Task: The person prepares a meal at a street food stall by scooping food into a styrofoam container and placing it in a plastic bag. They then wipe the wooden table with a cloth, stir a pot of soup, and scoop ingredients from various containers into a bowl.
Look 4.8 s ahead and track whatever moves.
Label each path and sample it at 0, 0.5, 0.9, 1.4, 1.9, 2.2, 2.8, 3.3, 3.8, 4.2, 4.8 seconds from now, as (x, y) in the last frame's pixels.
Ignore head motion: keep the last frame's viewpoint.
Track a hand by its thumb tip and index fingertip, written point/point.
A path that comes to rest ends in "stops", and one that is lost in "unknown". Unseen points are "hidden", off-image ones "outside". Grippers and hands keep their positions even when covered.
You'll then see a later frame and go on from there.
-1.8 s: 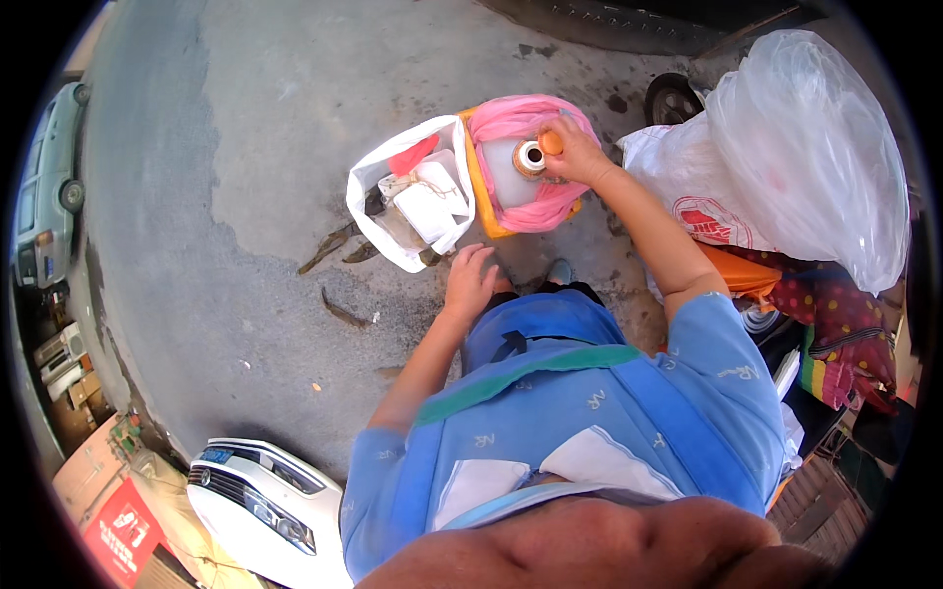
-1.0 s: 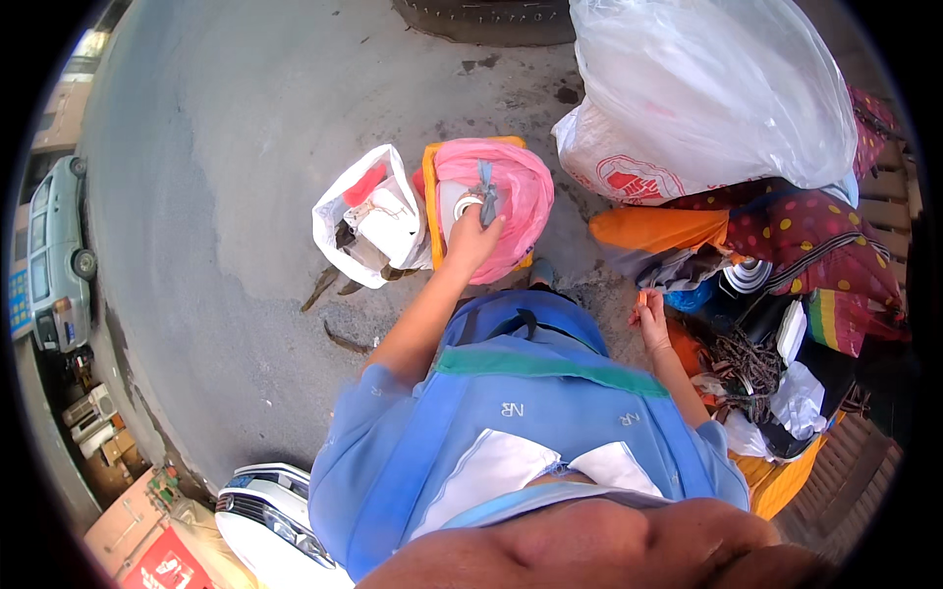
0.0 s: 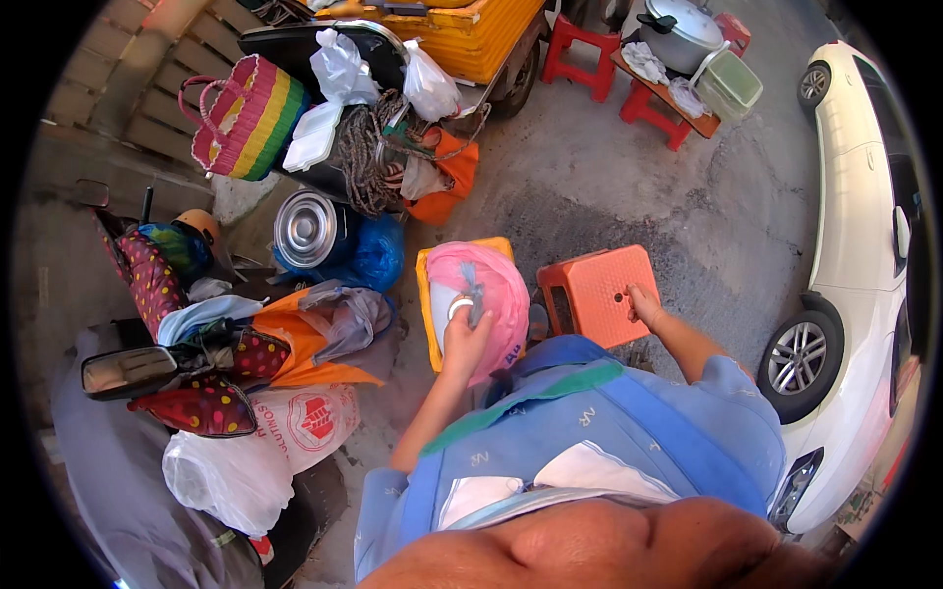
plastic jug wrapped in pink bag and yellow foam box: (471, 306) (570, 19) outside (693, 51) outside outside outside outside outside outside outside
left hand: (486, 314)/(481, 315) outside unknown
right hand: (628, 283)/(622, 293) (625, 206)/(609, 219) (588, 128)/(569, 139) (686, 144)/(672, 154) (677, 6)/(666, 12) outside outside outside outside outside outside

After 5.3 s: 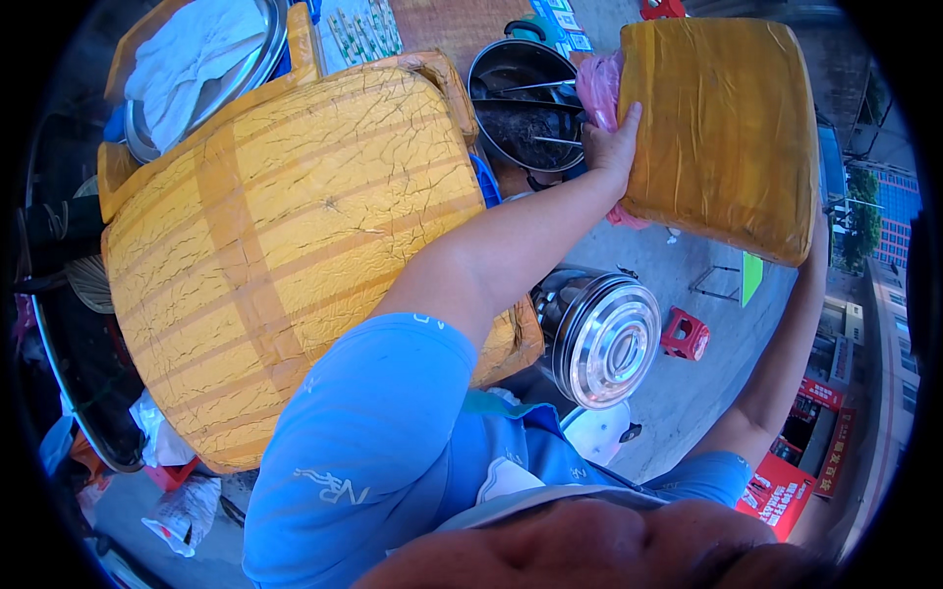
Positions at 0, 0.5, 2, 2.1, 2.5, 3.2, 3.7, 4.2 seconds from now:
plastic jug wrapped in pink bag and yellow foam box: (707, 135) (714, 145) (170, 485) (168, 504) (213, 588) (170, 528) (145, 510) (146, 495)
orange screw cap: hidden hidden hidden hidden (213, 474) (146, 465) (136, 479) (136, 514)
right hand: (805, 193)/(805, 182) (800, 225)/(793, 217) (265, 487)/(255, 470) (196, 484)/(206, 478) (197, 469)/(220, 475) (138, 463)/(149, 464) (128, 476)/(138, 477) (139, 514)/(133, 512)

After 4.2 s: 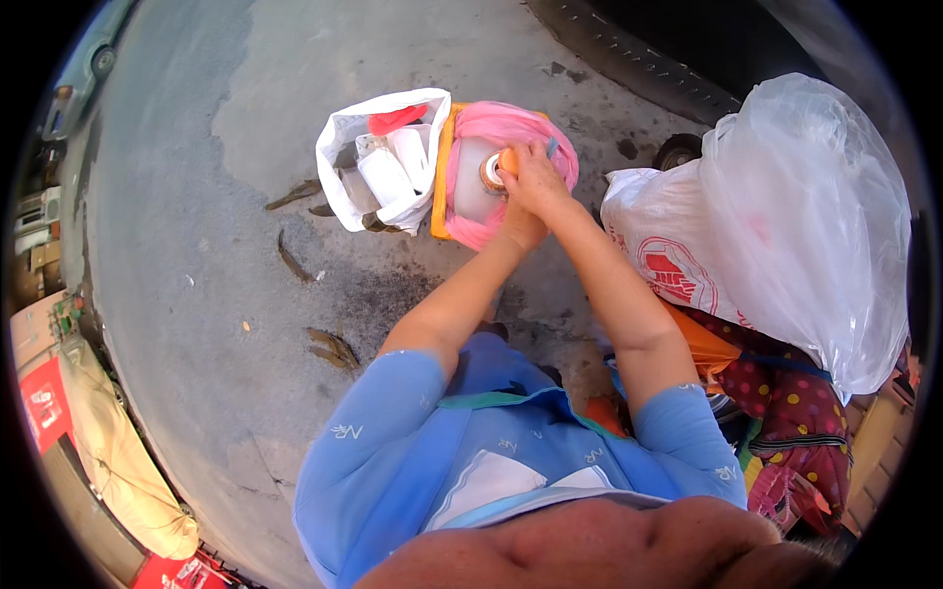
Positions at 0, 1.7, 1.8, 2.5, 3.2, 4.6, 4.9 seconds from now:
left hand: (551, 210)/(545, 185) (529, 237)/(527, 199) (530, 231)/(529, 193) (525, 386)/(533, 370) (656, 568)/(658, 571) outside outside
right hand: (507, 177)/(513, 149) (492, 189)/(521, 153) (506, 200)/(543, 162) (505, 497)/(511, 489) (515, 551)/(508, 548) outside/(598, 588) (604, 588)/(603, 582)

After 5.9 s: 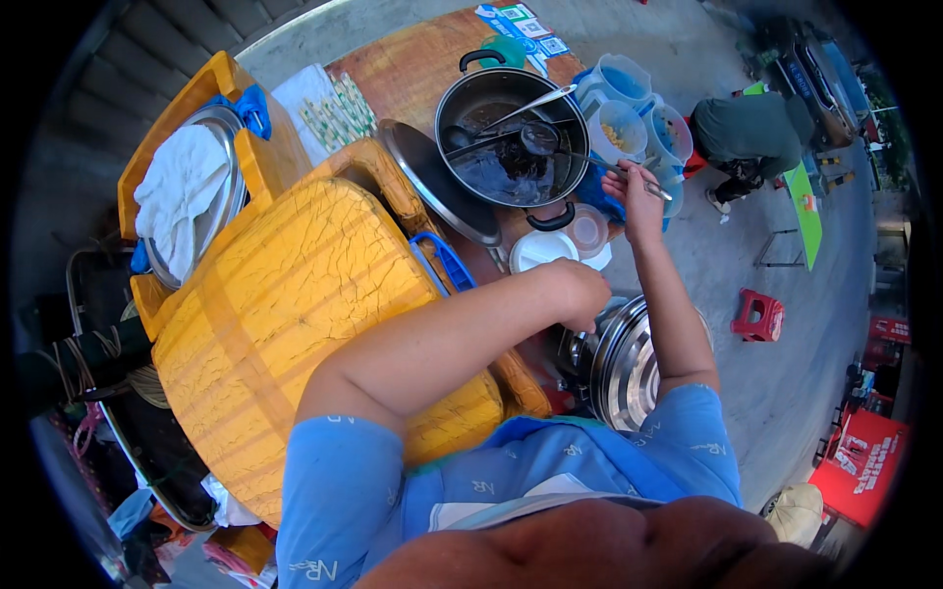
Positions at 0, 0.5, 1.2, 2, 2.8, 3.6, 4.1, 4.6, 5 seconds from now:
long steel ladle: (592, 162) (569, 140) (563, 185) (549, 172) (580, 144) (554, 186) (583, 147) (566, 171) (523, 191)
right hand: (632, 166)/(619, 162) (606, 196)/(597, 180) (609, 185)/(594, 182) (569, 216)/(562, 201) (617, 154)/(606, 147) (573, 201)/(572, 190) (616, 152)/(604, 147) (578, 224)/(565, 206) (549, 246)/(528, 233)

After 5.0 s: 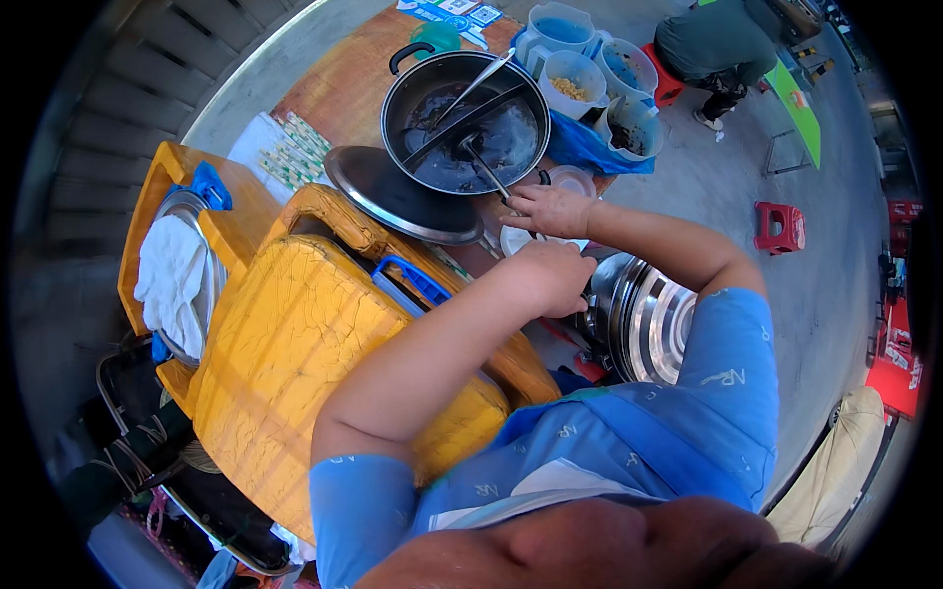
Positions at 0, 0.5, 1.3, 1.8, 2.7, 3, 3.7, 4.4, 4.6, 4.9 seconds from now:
steel ladle with dark bowl: (470, 88) (466, 91) (754, 164) (695, 120) (677, 126) (693, 138) (672, 135) (681, 111) (564, 87) (482, 94)
left hand: (576, 305)/(582, 268) (571, 316)/(565, 282) (563, 307)/(570, 270) (560, 309)/(569, 266) unknown
right hand: (534, 222)/(509, 215) (484, 63)/(481, 69) (713, 170)/(707, 154) (657, 86)/(664, 114) (673, 102)/(663, 110) (683, 122)/(674, 129) (661, 116)/(655, 126) (707, 113)/(691, 112) (577, 109)/(569, 96) (511, 137)/(494, 123)

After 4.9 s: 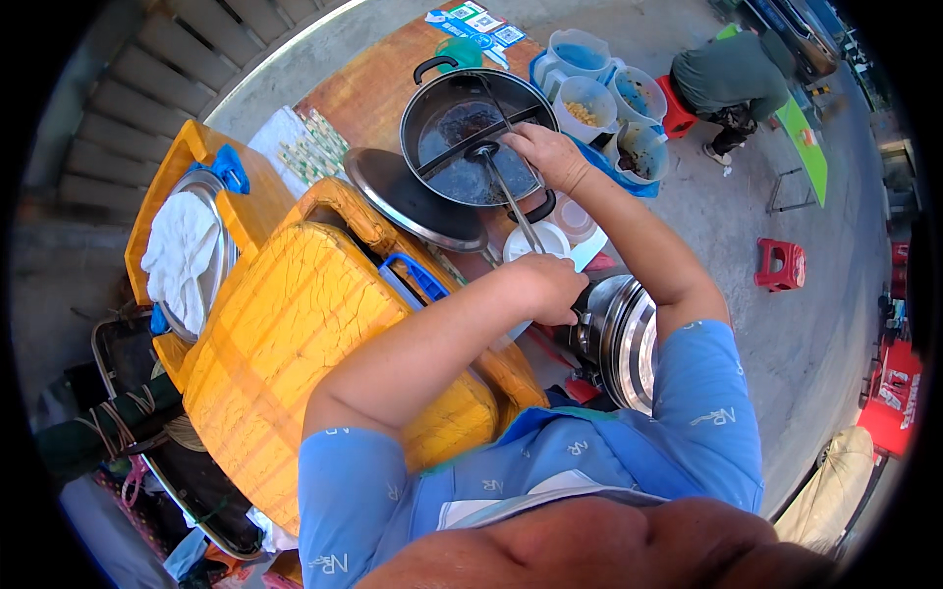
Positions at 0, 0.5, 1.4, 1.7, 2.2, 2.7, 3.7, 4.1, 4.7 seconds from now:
round white plastic lid: (536, 246) (536, 246) (536, 246) (536, 246) (536, 246) (536, 246) (536, 246) (534, 250) (614, 48)
left hand: (569, 322)/(569, 291) (572, 321)/(574, 292) (573, 321)/(573, 292) (574, 322)/(574, 294) (572, 321)/(573, 293) (572, 322)/(573, 292) (556, 352)/(545, 328) (556, 345)/(545, 318) (560, 340)/(551, 313)
right hand: (522, 155)/(507, 140) (500, 102)/(494, 100) (515, 117)/(508, 119) (515, 102)/(508, 98) (525, 135)/(517, 126) (526, 110)/(517, 109) (552, 183)/(556, 175) (547, 263)/(545, 223) (615, 62)/(640, 47)

